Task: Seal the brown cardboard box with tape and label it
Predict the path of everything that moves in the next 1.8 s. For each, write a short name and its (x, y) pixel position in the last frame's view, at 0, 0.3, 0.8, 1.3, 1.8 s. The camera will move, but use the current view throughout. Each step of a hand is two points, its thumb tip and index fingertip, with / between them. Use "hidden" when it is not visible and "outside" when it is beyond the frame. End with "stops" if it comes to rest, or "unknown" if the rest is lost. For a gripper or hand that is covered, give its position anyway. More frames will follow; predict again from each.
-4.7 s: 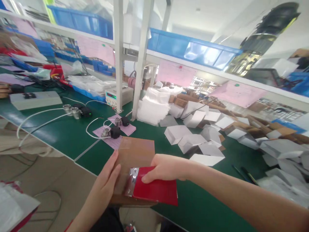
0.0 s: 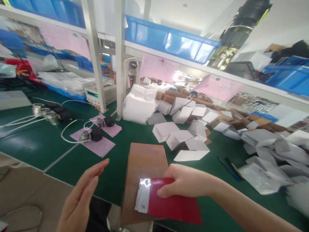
brown cardboard box: (144, 179) (144, 176) (151, 183) (146, 185) (145, 186)
red tape dispenser: (168, 200) (168, 202) (217, 192) (196, 199) (201, 205)
left hand: (96, 179)/(104, 166) (141, 220)/(145, 170) (129, 211)/(142, 175) (122, 186)/(124, 178) (116, 189)/(121, 173)
right hand: (159, 197)/(172, 196) (154, 200)/(168, 195) (206, 190)/(214, 193) (193, 197)/(200, 197) (192, 203)/(203, 203)

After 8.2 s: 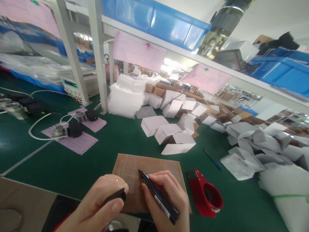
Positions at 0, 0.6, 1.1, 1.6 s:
black marker pen: (158, 196) (168, 196) (179, 200) (205, 202)
right hand: (149, 184)/(147, 185) (158, 183)/(156, 188) (167, 181)/(166, 192) (190, 190)/(191, 189)

